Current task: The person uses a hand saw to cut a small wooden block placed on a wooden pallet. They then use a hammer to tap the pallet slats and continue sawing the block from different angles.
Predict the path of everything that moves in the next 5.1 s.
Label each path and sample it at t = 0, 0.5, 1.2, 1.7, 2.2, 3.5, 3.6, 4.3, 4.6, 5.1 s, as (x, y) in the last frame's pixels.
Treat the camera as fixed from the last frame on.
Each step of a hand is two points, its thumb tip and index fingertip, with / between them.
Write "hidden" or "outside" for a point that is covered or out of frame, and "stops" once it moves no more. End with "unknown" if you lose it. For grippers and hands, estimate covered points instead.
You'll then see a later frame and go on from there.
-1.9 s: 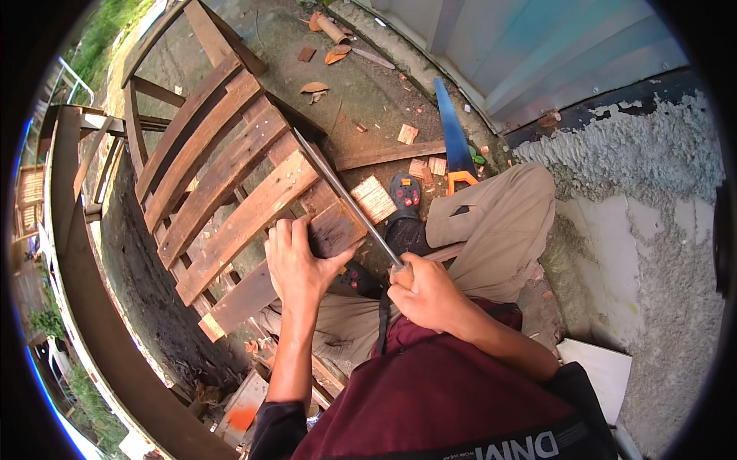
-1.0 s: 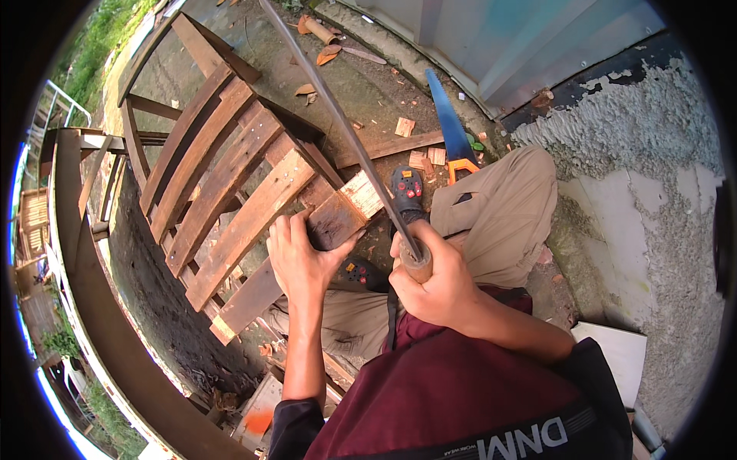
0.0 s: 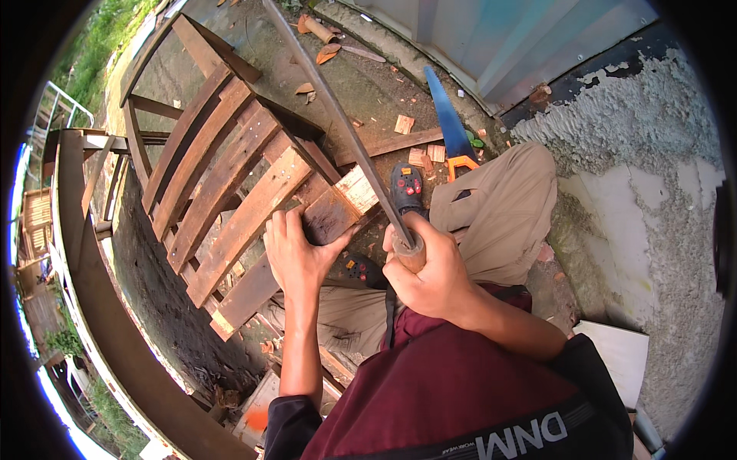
machete with wooden handle: (357, 147) (346, 196) (351, 199) (350, 159) (348, 196) (351, 203) (347, 200) (352, 192) stops
left hand: (344, 233)/(301, 215) (341, 229)/(300, 207) (335, 231)/(296, 206) (336, 227)/(297, 206) stops
right hand: (386, 260)/(391, 248) (390, 269)/(393, 258) (392, 272)/(395, 265) (398, 267)/(399, 253) (389, 263)/(392, 254) (389, 270)/(396, 258) (389, 273)/(396, 262) (391, 263)/(396, 257) (386, 263)/(393, 257) (389, 259)/(393, 251)

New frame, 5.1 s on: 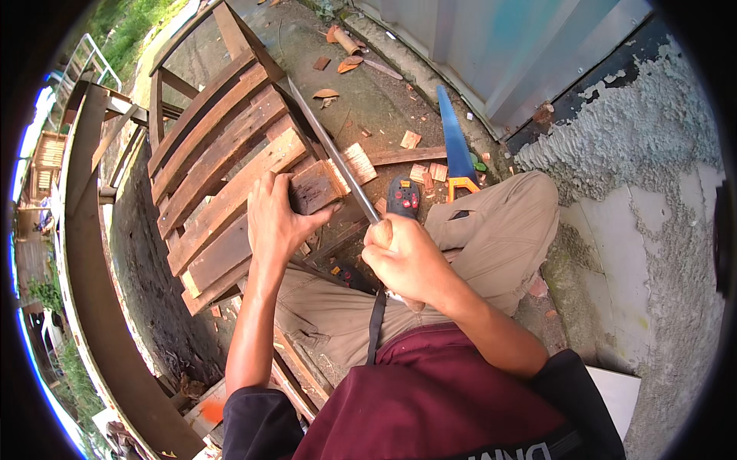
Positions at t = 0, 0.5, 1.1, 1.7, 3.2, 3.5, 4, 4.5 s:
machete with wooden handle: (344, 170) (381, 140) (351, 154) (347, 180) (338, 140) (355, 145) (341, 167) (338, 169)
right hand: (367, 248)/(373, 243) (368, 244)/(374, 235) (367, 238)/(371, 234) (367, 248)/(373, 245) (361, 248)/(373, 239) (373, 232)/(384, 231) (371, 254)/(382, 252) (366, 261)/(374, 255)

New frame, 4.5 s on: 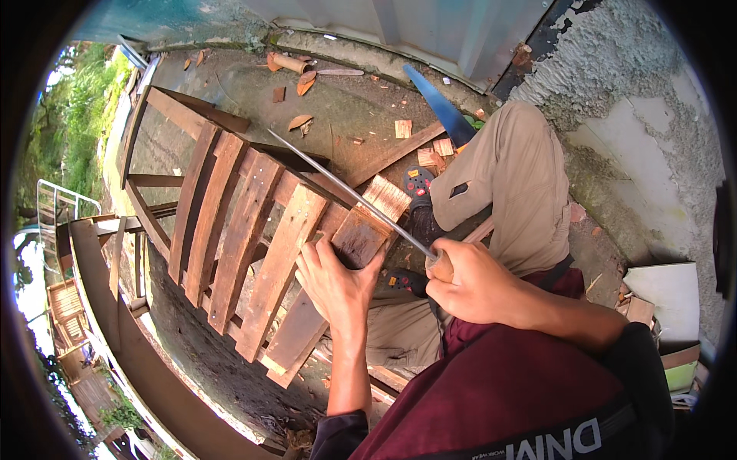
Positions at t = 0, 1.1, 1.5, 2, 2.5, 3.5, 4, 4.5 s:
machete with wooden handle: (366, 205) (342, 177) (350, 192) (365, 204) (341, 178) (344, 171) (363, 211) (340, 177)
right hand: (435, 279)/(438, 270) (421, 271)/(424, 256) (426, 278)/(429, 268) (423, 274)/(428, 267) (423, 270)/(424, 258) (425, 267)/(425, 255) (423, 272)/(426, 263) (420, 264)/(421, 252)

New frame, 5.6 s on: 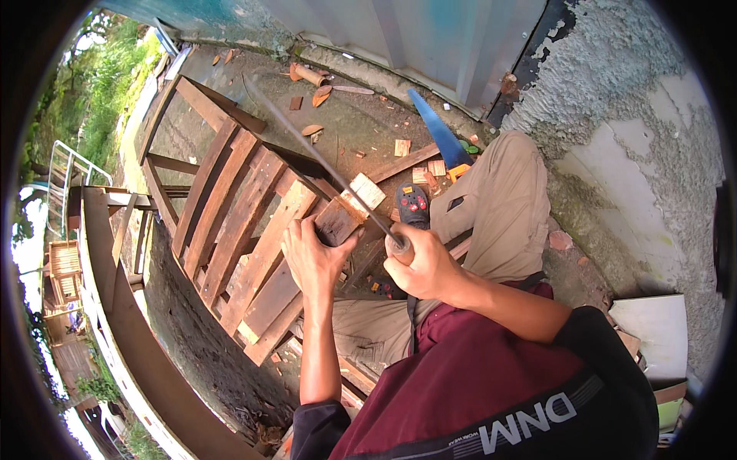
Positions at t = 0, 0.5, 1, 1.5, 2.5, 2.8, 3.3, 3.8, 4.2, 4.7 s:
machete with wooden handle: (336, 177) (355, 203) (347, 146) (341, 169) (410, 159) (410, 169) stops
dark wooden slat with notched ends: (306, 258) (304, 259) (304, 258) (301, 256) (285, 259) (283, 266) (288, 260) (292, 243) (280, 248) (200, 190)
left hand: (352, 238)/(313, 222) (354, 236)/(313, 222) (354, 236)/(313, 220) (354, 232)/(311, 216) (343, 222)/(308, 192) (344, 224)/(309, 195) (355, 217)/(317, 188) (238, 291)/(224, 291) (237, 313)/(231, 311) (163, 258)/(165, 256)
right hand: (390, 263)/(396, 258) (398, 261)/(402, 256) (389, 248)/(396, 244) (393, 255)/(399, 250) (423, 196)/(426, 186) (399, 187)/(403, 165) (366, 171)/(364, 167) (366, 192)/(355, 174) (364, 174)/(360, 154) (248, 93)/(257, 78)

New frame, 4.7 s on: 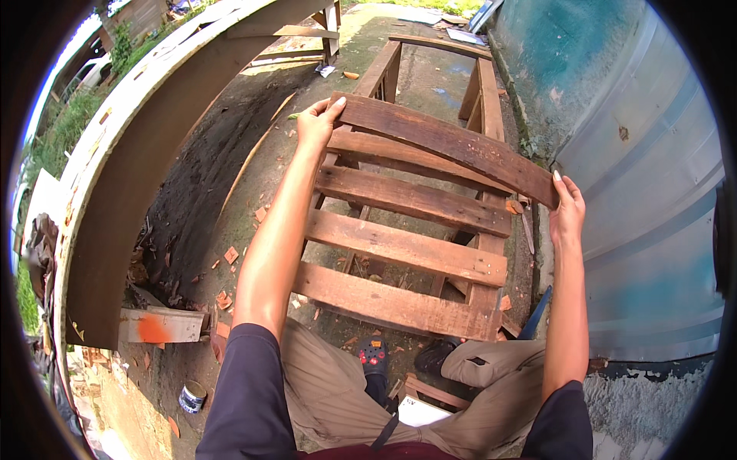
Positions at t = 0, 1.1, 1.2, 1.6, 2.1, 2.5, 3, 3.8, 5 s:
dark wooden slat with notched ends: (451, 140) (434, 114) (429, 113) (435, 116) (436, 116) (425, 116) (426, 117) (426, 119) (425, 111)
left hand: (347, 100)/(343, 101) (346, 89)/(333, 96) (343, 89)/(331, 97) (345, 91)/(327, 100) (343, 95)/(324, 102) (334, 93)/(329, 95) (340, 94)/(335, 96) (335, 93)/(332, 96) (391, 163)/(390, 147)
right hand: (558, 177)/(562, 175) (505, 123)/(508, 125) (504, 123)/(505, 125) (503, 127)/(504, 127) (504, 111)/(508, 119) (495, 118)/(495, 122) (498, 118)/(499, 126) (466, 63)/(476, 58) (545, 171)/(542, 182)

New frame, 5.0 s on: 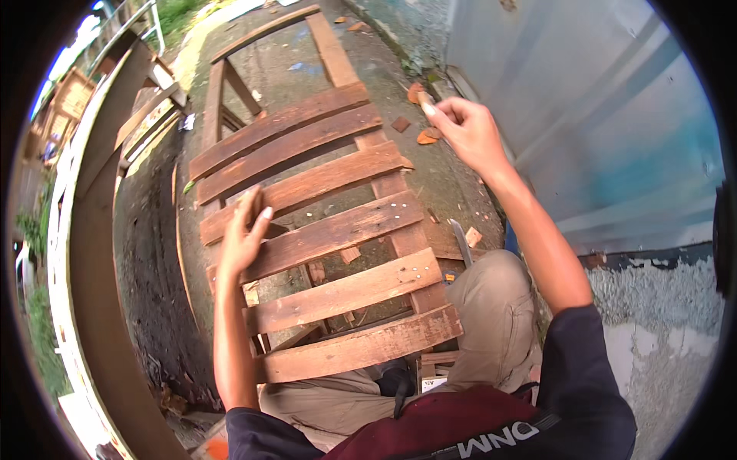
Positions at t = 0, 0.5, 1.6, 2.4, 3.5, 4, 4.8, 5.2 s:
claw hammer with wooden handle: hidden hidden hidden outside (364, 34) (360, 63) (372, 91) (268, 67)
left hand: (264, 211)/(256, 188) (252, 378)/(241, 365) outside unknown
right hand: (426, 110)/(431, 121) (282, 326)/(273, 311) outside (218, 437)/(211, 423) (359, 66)/(370, 65) (354, 74)/(375, 81) (368, 97)/(388, 103) (271, 91)/(283, 94)

